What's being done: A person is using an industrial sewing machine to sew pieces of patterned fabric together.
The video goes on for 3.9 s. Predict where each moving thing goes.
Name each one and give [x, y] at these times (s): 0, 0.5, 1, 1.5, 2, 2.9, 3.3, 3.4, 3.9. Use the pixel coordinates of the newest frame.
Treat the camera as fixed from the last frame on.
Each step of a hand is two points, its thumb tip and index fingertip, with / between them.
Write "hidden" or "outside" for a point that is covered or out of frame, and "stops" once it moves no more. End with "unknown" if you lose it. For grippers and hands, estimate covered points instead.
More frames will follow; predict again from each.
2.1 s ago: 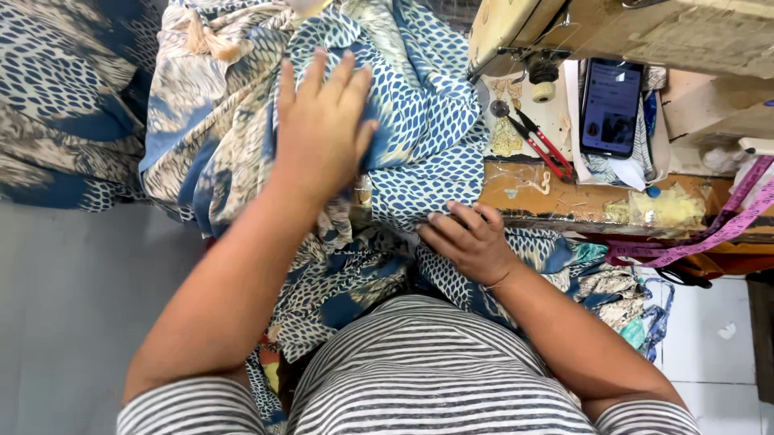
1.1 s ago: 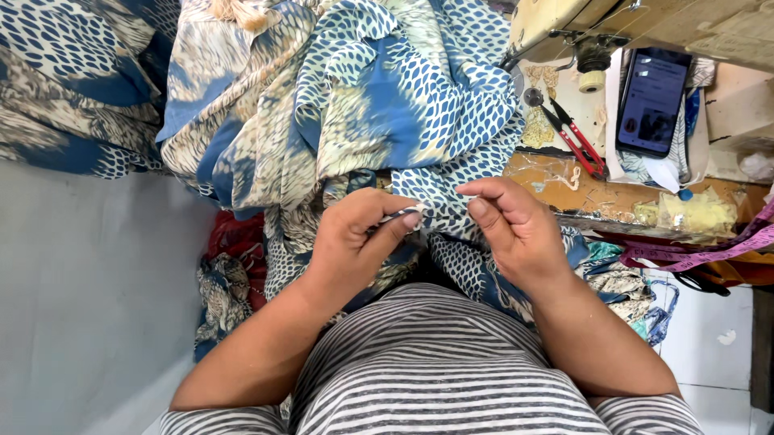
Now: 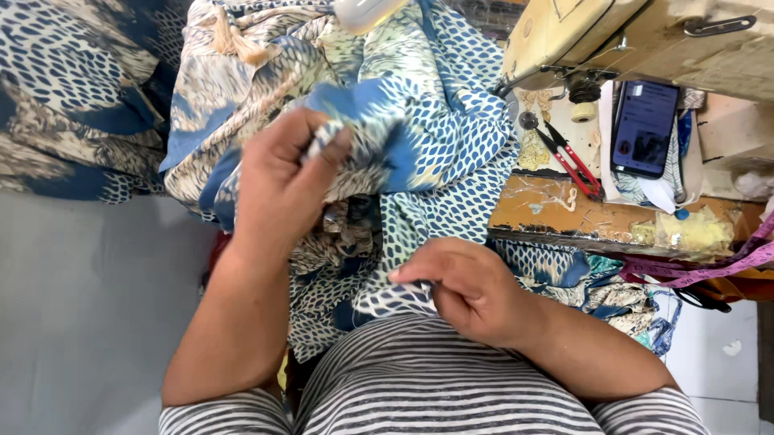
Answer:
blue and cream patterned fabric: [357, 121] [336, 141] [339, 147] [342, 145] [335, 201] [317, 179] [350, 170] [361, 170] [368, 116]
left hand: [345, 136]/[341, 160] [393, 223]/[405, 195] [409, 222]/[416, 213] [415, 241]/[423, 214] outside outside/[162, 417] unknown
right hand: [427, 275]/[396, 273] [417, 239]/[411, 232] [426, 216]/[418, 212] [427, 226]/[427, 217] [430, 288]/[383, 279] [413, 217]/[398, 181] [489, 253]/[463, 238] [482, 240]/[466, 230] [497, 240]/[494, 231]

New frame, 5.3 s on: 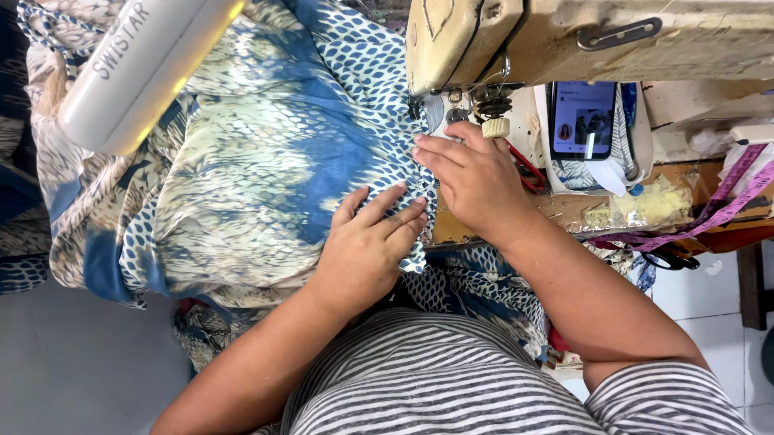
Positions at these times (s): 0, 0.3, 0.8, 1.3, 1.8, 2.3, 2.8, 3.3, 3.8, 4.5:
blue and cream patterned fabric: [254, 163] [256, 163] [258, 165] [259, 159] [250, 163] [255, 157] [248, 153] [245, 168] [253, 189] [247, 170]
left hand: [407, 238]/[424, 226] [409, 232]/[418, 222] [411, 233]/[416, 215] [412, 243]/[427, 211] [428, 246]/[433, 203] [415, 204]/[422, 170] [410, 154]/[407, 129] [372, 170]/[361, 123] [228, 203]/[209, 162] [362, 215]/[381, 181]
right hand: [440, 167]/[416, 154] [445, 171]/[416, 158] [411, 271]/[411, 237] [418, 265]/[425, 250] [428, 198]/[424, 185] [428, 217]/[421, 204] [431, 174]/[422, 167] [419, 186]/[421, 150] [420, 284]/[396, 232] [405, 268]/[395, 228]

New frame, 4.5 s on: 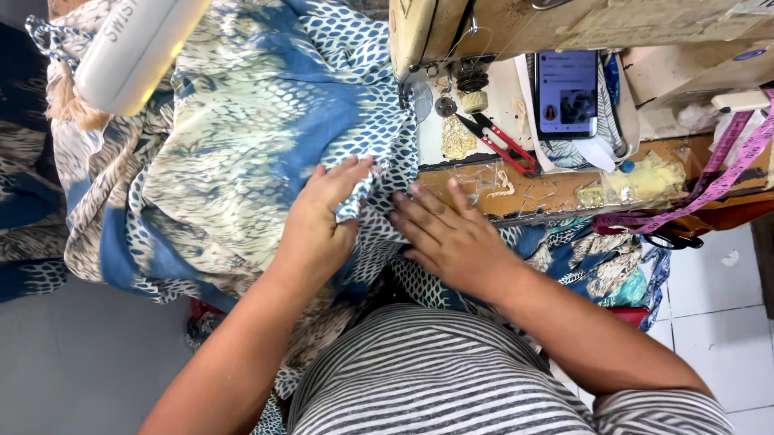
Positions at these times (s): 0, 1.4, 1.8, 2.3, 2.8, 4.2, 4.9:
blue and cream patterned fabric: [248, 163] [256, 152] [251, 151] [240, 155] [250, 147] [250, 151] [247, 153]
left hand: [359, 202]/[374, 168] [422, 214]/[430, 203] [423, 227]/[419, 168] [403, 202]/[412, 166] [421, 203]/[432, 175] [419, 173]/[416, 145] [405, 181]/[407, 150]
right hand: [403, 253]/[392, 214] [448, 213]/[429, 196] [439, 211]/[427, 194] [419, 130]/[415, 123] [417, 125]/[415, 123] [419, 128]/[420, 125] [434, 147]/[421, 136]

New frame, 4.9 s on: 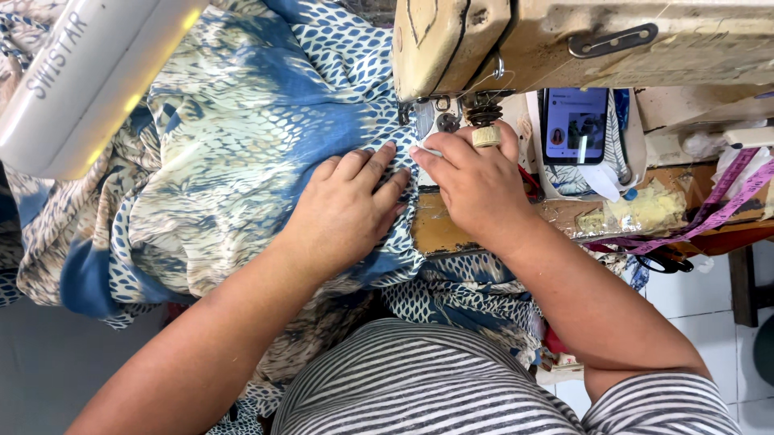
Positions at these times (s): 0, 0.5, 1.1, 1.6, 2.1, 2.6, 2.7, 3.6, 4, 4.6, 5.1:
blue and cream patterned fabric: [230, 169] [231, 179] [231, 178] [239, 186] [252, 189] [231, 183] stops
red thread snips: [528, 181] [528, 181] [528, 181] [528, 181] [528, 181] [481, 154] [476, 150] hidden hidden hidden hidden
left hand: [402, 204]/[406, 171] [401, 199]/[408, 167] [399, 171]/[407, 138] [316, 203]/[292, 149] [242, 173]/[230, 169] [421, 230]/[413, 223] stops
right hand: [435, 168]/[421, 154] [438, 167]/[414, 147] [442, 148]/[420, 126] [450, 221]/[431, 189] [421, 262]/[416, 257] [490, 154]/[497, 146] [488, 153]/[493, 149] [468, 178]/[436, 158] [464, 176]/[437, 157] [458, 177]/[437, 158] [457, 177]/[434, 158]

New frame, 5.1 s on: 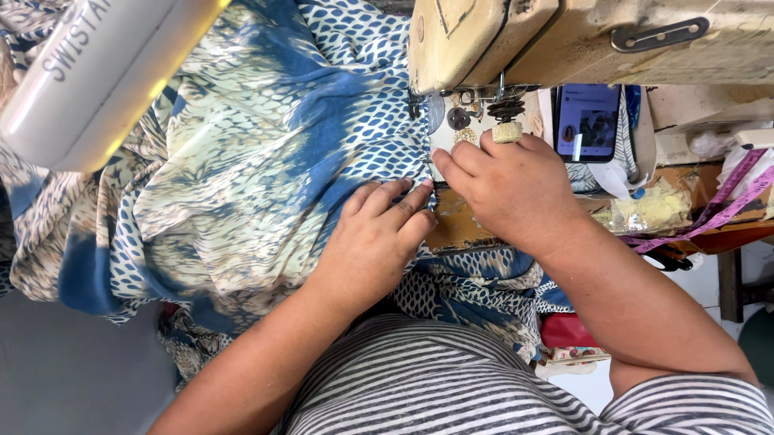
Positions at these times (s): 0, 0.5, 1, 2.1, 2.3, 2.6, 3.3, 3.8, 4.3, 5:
blue and cream patterned fabric: [236, 175] [231, 169] [239, 171] [247, 161] [244, 158] [232, 167] [221, 159] [217, 158] [228, 199] [229, 231]
left hand: [429, 223]/[426, 218] [429, 225]/[424, 219] [384, 192]/[386, 196] [433, 224]/[430, 212] [423, 222]/[421, 212] [412, 222]/[409, 212] [409, 205]/[407, 195] [410, 169]/[407, 159] [287, 251]/[276, 236] [4, 168]/outside
right hand: [465, 173]/[442, 153] [476, 173]/[456, 148] [406, 278]/[401, 228] [426, 258]/[431, 249] [439, 242]/[433, 235] [448, 174]/[428, 157] [445, 158]/[423, 143] [449, 137]/[425, 116] [431, 251]/[441, 220] [411, 318]/[403, 307]

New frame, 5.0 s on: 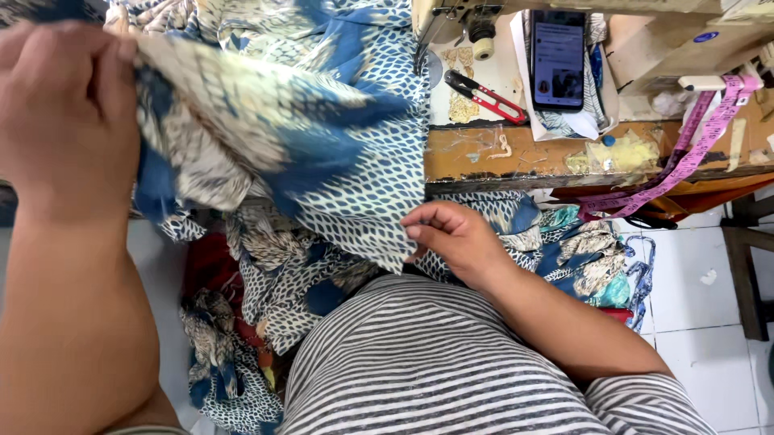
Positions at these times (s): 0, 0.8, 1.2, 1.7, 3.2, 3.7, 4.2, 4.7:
blue and cream patterned fabric: [266, 127] [269, 97] [288, 98] [276, 103] [269, 110] [271, 105] [279, 98] [274, 104]
left hand: [124, 52]/[115, 68] [330, 62]/[334, 54] [311, 71]/[303, 62] [408, 176]/[397, 170] [420, 176]/[413, 168] [392, 122]/[380, 100] [367, 91]/[367, 85] [412, 152]/[418, 138]
right hand: [409, 233]/[402, 224] [432, 208]/[420, 201] [419, 235]/[413, 232] [415, 208]/[406, 196] [425, 115]/[418, 114] [432, 145]/[432, 145] [422, 148]/[421, 147] [451, 149]/[433, 148]

